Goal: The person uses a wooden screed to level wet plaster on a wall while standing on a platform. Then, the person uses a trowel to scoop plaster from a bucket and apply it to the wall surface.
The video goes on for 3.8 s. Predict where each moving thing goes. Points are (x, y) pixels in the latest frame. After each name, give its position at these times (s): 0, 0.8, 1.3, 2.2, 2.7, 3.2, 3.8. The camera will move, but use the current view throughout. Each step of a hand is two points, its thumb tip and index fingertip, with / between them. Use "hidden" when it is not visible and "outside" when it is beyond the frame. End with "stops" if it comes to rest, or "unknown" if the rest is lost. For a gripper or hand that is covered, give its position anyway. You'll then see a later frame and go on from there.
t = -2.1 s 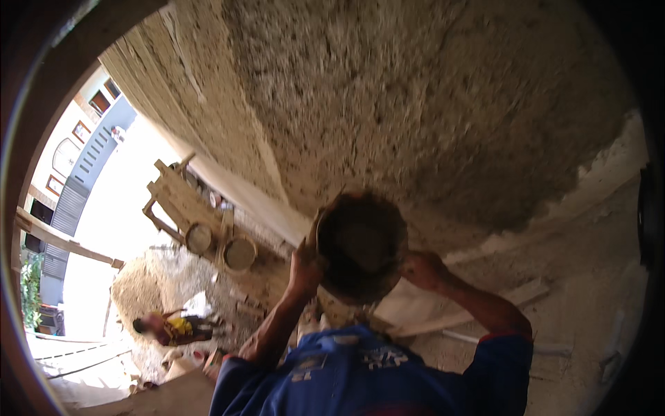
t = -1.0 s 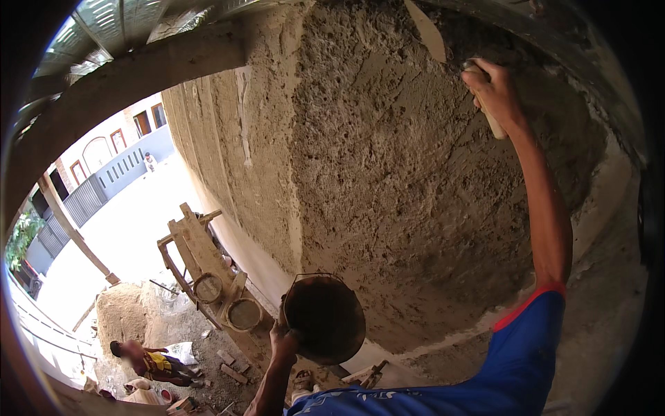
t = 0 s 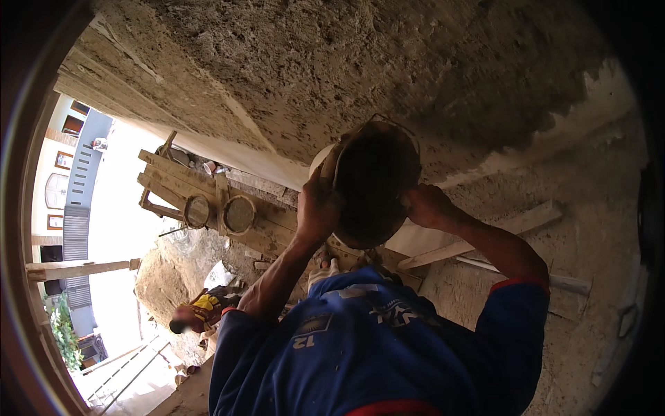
round plaster bucket: (370, 184) (370, 180) (338, 180) (379, 183) (411, 197) (413, 202) (391, 195)
metal trowel with wooden handle: (393, 198) (392, 172) (371, 21) (467, 162) (426, 203) (409, 220) (441, 167)
left hand: (336, 194)/(333, 165) (328, 197)/(322, 182) (308, 203)/(298, 182) (343, 196)/(338, 179) (379, 196)/(378, 165) (379, 202)/(379, 177) (355, 201)/(350, 184)
right hand: (411, 210)/(408, 202) (430, 197)/(430, 179) (570, 158)/(572, 72) (508, 197)/(503, 175) (452, 221)/(450, 215) (417, 238)/(418, 221) (485, 204)/(487, 177)

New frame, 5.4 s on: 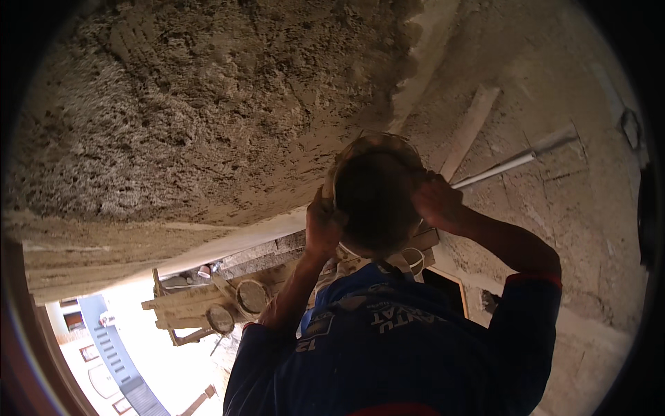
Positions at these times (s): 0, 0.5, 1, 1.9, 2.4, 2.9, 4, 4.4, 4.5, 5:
round plaster bucket: (374, 194) (370, 219) (387, 220) (371, 213) (336, 223) (351, 217) (384, 192) (369, 195) (360, 195) (339, 203)
metal trowel with wooden handle: (400, 185) (382, 214) (399, 231) (385, 212) (415, 241) (449, 144) (381, 198) (393, 158) (388, 153) outside
left hand: (338, 212)/(333, 195) (333, 221)/(335, 191) (352, 224)/(356, 194) (332, 227)/(331, 203) (313, 241)/(306, 223) (324, 238)/(318, 219) (348, 211)/(337, 187) (334, 217)/(324, 197) (327, 220)/(316, 200) (307, 238)/(294, 222)
right hand: (421, 207)/(415, 196) (394, 243)/(388, 219) (417, 258)/(418, 253) (415, 240)/(418, 222) (478, 215)/(473, 194) (518, 162)/(503, 140) (416, 218)/(412, 201) (445, 179)/(437, 155) (455, 171)/(445, 143) (530, 32)/(506, 3)

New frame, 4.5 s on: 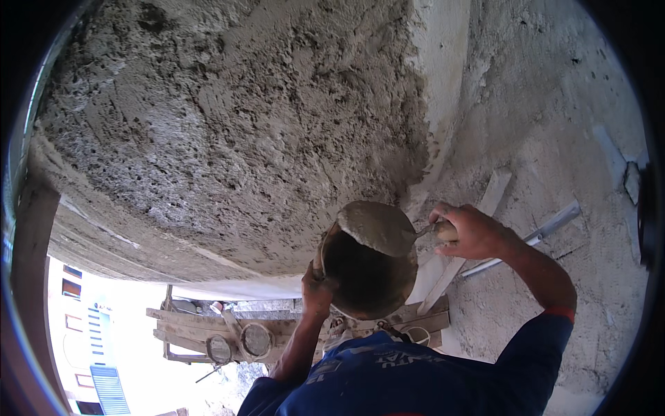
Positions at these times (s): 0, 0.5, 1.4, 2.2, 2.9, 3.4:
round plaster bucket: (367, 264) (349, 268) (376, 267) (351, 272) (350, 274) (343, 270)
metal trowel with wooden handle: (387, 230) (417, 85) (395, 262) (378, 288) (362, 292) (351, 274)
left hand: (335, 279)/(330, 261) (315, 290)/(308, 275) (346, 287)/(342, 269) (314, 280)/(313, 260) (326, 284)/(322, 261) (311, 286)/(308, 269)
right hand: (440, 249)/(436, 225) (501, 120)/(488, 95) (406, 291)/(401, 273) (401, 297)/(393, 284) (367, 308)/(366, 296) (379, 294)/(384, 281)

